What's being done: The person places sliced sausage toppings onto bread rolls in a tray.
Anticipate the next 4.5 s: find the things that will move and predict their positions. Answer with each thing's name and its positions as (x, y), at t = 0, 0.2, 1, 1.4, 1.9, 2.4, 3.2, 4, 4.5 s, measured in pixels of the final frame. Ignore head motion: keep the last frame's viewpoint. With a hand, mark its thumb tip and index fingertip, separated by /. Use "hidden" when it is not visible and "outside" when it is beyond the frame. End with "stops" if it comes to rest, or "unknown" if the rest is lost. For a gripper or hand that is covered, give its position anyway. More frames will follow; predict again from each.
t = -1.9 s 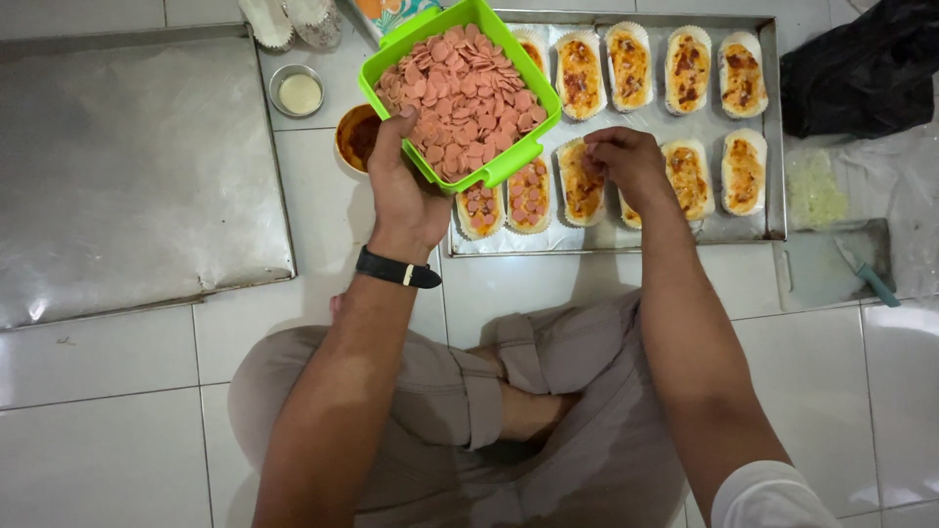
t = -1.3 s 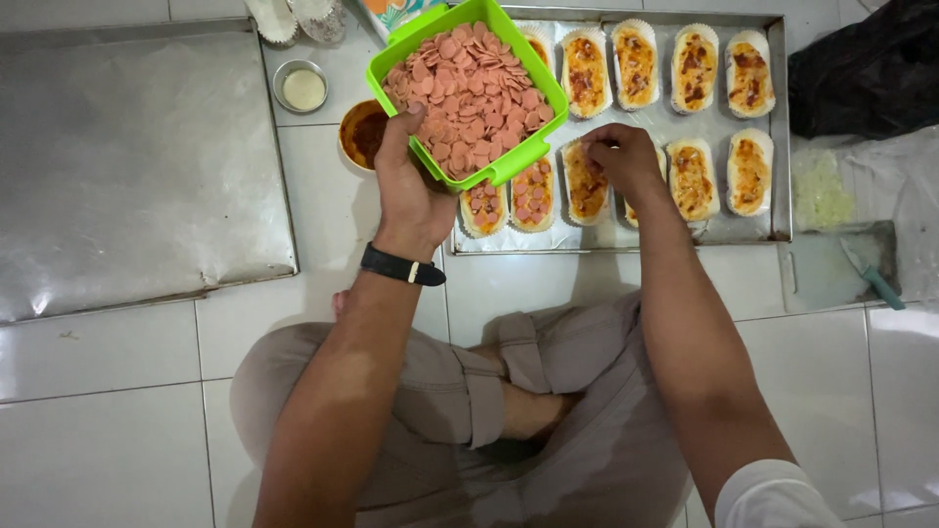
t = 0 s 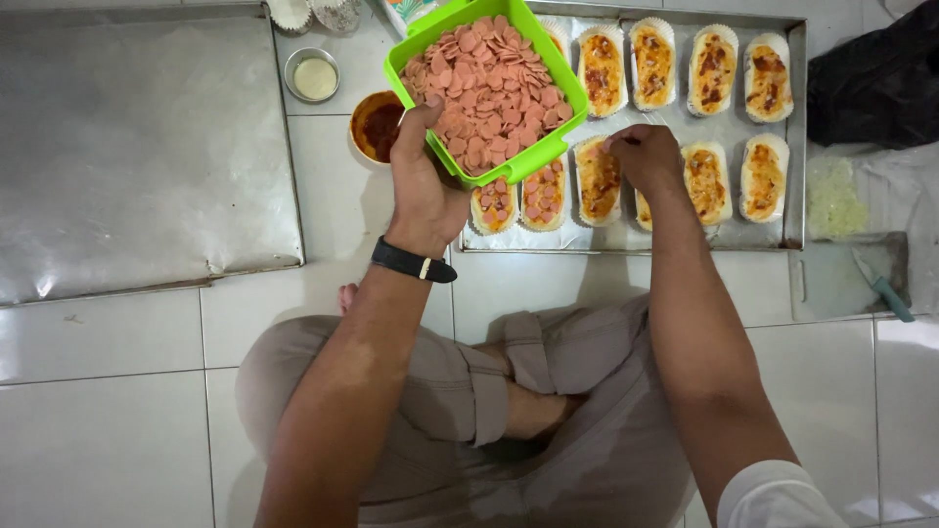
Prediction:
green container of sliced sausage: (487, 88) (489, 89) (488, 90) (486, 87) (485, 89) (488, 90) (486, 90) (503, 97) (542, 139)
left hand: (431, 104)/(462, 79) (433, 105)/(462, 80) (433, 107)/(464, 81) (430, 103)/(463, 80) (431, 104)/(462, 79) (432, 104)/(463, 82) (429, 102)/(462, 81) (449, 113)/(475, 93) (498, 154)/(510, 123)
right hand: (610, 144)/(613, 144) (608, 146)/(608, 145) (590, 153)/(608, 150) (630, 146)/(622, 139) (604, 155)/(607, 150) (607, 155)/(620, 148) (624, 158)/(619, 140) (661, 106)/(659, 81) (534, 195)/(525, 161)

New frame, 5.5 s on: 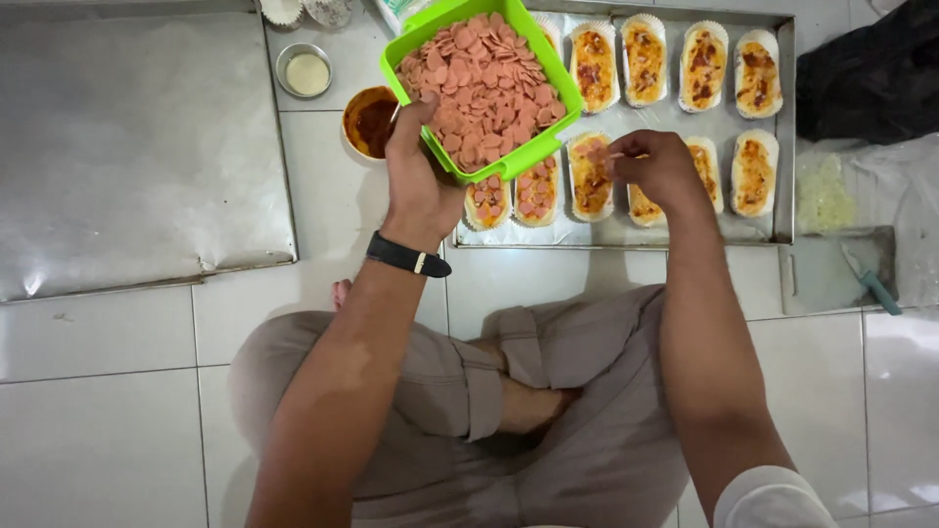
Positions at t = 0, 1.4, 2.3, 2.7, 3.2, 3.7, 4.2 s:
green container of sliced sausage: (481, 85) (487, 83) (493, 85) (495, 85) (519, 115) (548, 132) (543, 139)
left hand: (428, 102)/(454, 76) (431, 97)/(461, 73) (437, 99)/(467, 75) (439, 101)/(467, 79) (472, 128)/(485, 98) (508, 144)/(513, 117) (501, 145)/(509, 127)
right hand: (617, 165)/(614, 155) (623, 158)/(622, 155) (599, 167)/(600, 162) (602, 169)/(614, 161) (609, 117)/(610, 106) (554, 200)/(564, 179) (579, 173)/(576, 166)

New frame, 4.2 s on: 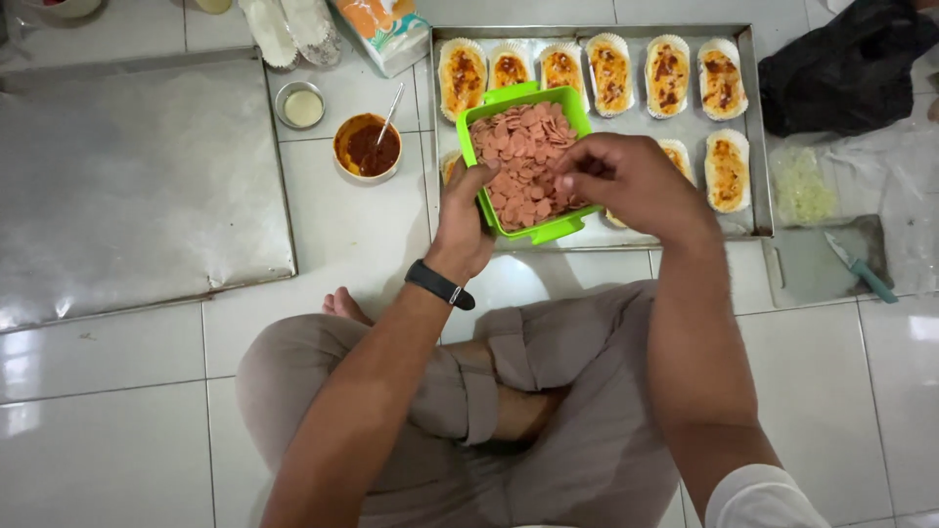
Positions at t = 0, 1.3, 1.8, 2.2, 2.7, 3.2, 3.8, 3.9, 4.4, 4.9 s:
green container of sliced sausage: (528, 158) (496, 114) (493, 113) (493, 117) (510, 130) (534, 156) (528, 152) (527, 151) (491, 122) (484, 115)
pinch of pink sausage slices: hidden hidden hidden hidden hidden hidden (566, 176) (579, 166) (613, 155) (590, 183)
left hand: (490, 166)/(497, 150) (446, 129)/(471, 111) (444, 130)/(467, 110) (445, 132)/(470, 110) (465, 145)/(476, 118) (499, 164)/(503, 141) (491, 157)/(496, 133) (489, 157)/(496, 132) (449, 135)/(459, 120) (438, 130)/(453, 113)
right hand: (564, 188)/(561, 181) (595, 174)/(599, 162) (605, 184)/(607, 171) (595, 193)/(604, 179) (626, 143)/(628, 138) (551, 214)/(541, 193) (582, 177)/(578, 169) (594, 164)/(589, 156) (624, 152)/(617, 146) (596, 179)/(593, 179)

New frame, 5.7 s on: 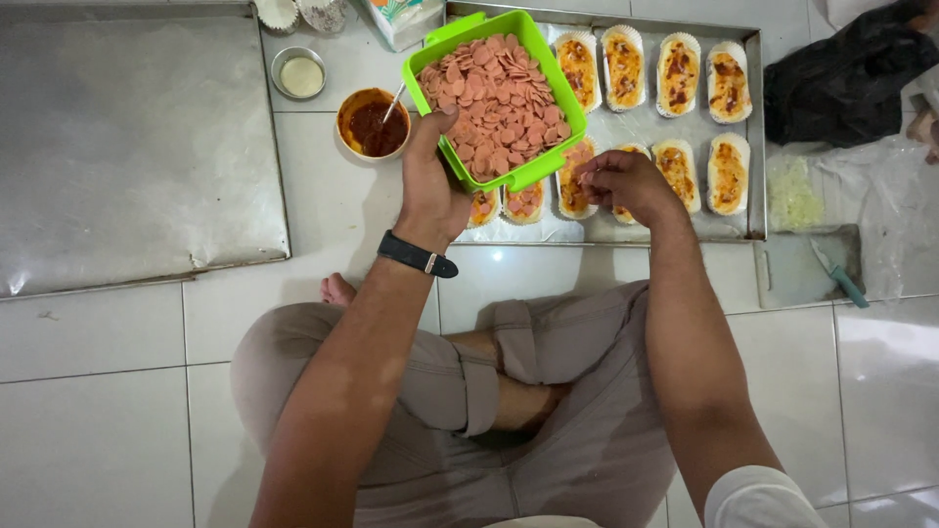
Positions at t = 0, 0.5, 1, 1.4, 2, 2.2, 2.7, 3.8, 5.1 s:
right hand: (588, 177)/(584, 175) (578, 182)/(577, 179) (569, 182)/(577, 179) (565, 176)/(578, 170) (579, 190)/(578, 184) (577, 196)/(575, 188) (602, 176)/(597, 174) (583, 186)/(586, 178) (616, 188)/(620, 182)

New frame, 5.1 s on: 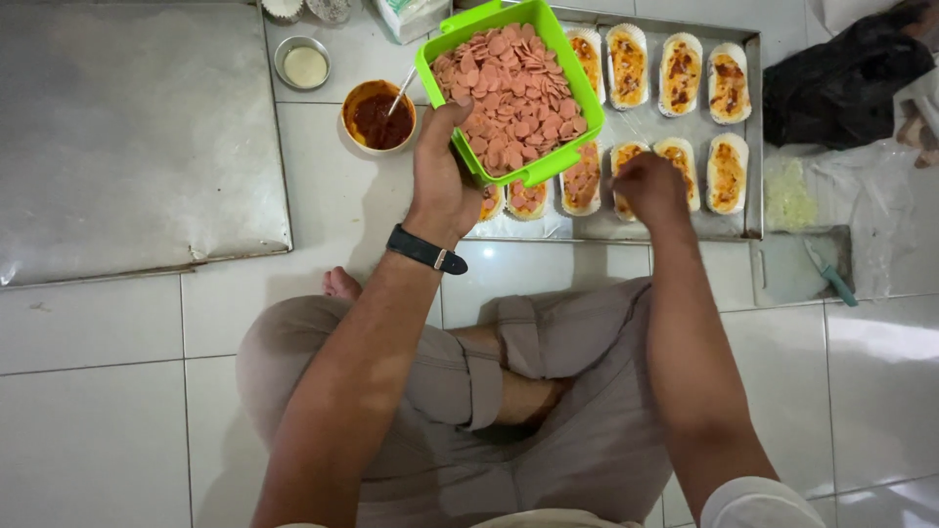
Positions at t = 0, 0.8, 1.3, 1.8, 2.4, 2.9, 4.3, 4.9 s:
green container of sliced sausage: (509, 91) (569, 200) (614, 223) (626, 205) (591, 170) (537, 98) (545, 99) (547, 100)
pinch of pink sausage slices: hidden hidden hidden hidden (676, 147) (658, 142) (626, 144) (627, 151)
left hand: (460, 106)/(469, 94) (527, 204)/(538, 178) (571, 225)/(571, 211) (589, 207)/(588, 188) (546, 170)/(554, 147) (487, 111)/(513, 83) (492, 105)/(515, 84) (494, 107)/(512, 86)
right hand: (618, 186)/(622, 180) (577, 252)/(573, 218) (594, 286)/(599, 261) (600, 245)/(598, 220) (693, 155)/(682, 142) (672, 138)/(665, 137) (628, 142)/(626, 138) (633, 141)/(628, 142)

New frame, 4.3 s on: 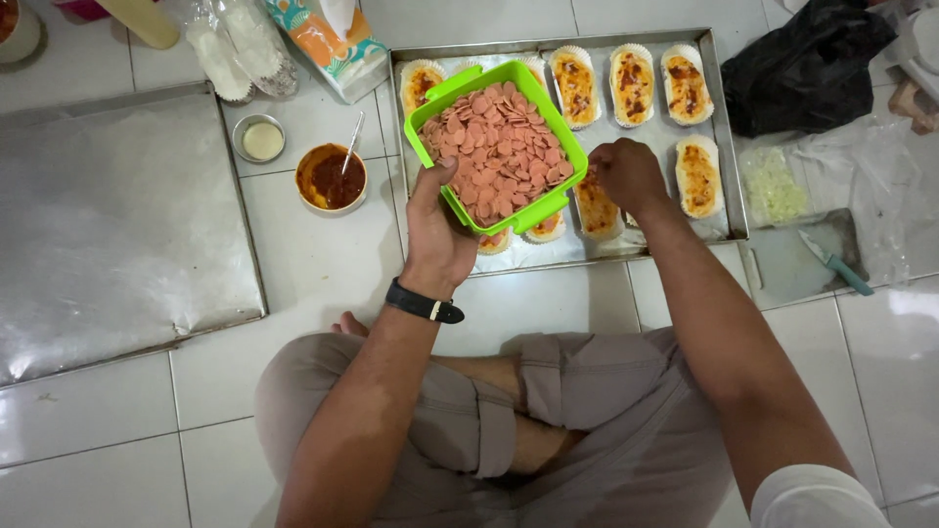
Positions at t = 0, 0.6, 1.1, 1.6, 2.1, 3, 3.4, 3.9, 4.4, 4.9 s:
pinch of pink sausage slices: (593, 169) (595, 174) (615, 161) (595, 174) (597, 176) (586, 184) (593, 169) (594, 172) (611, 172) (605, 170)
right hand: (594, 167)/(592, 163) (599, 164)/(595, 166) (621, 159)/(615, 155) (609, 174)/(601, 170) (608, 176)/(601, 172) (584, 187)/(588, 178) (604, 178)/(600, 172) (606, 183)/(600, 178) (618, 174)/(612, 170) (612, 181)/(609, 168)

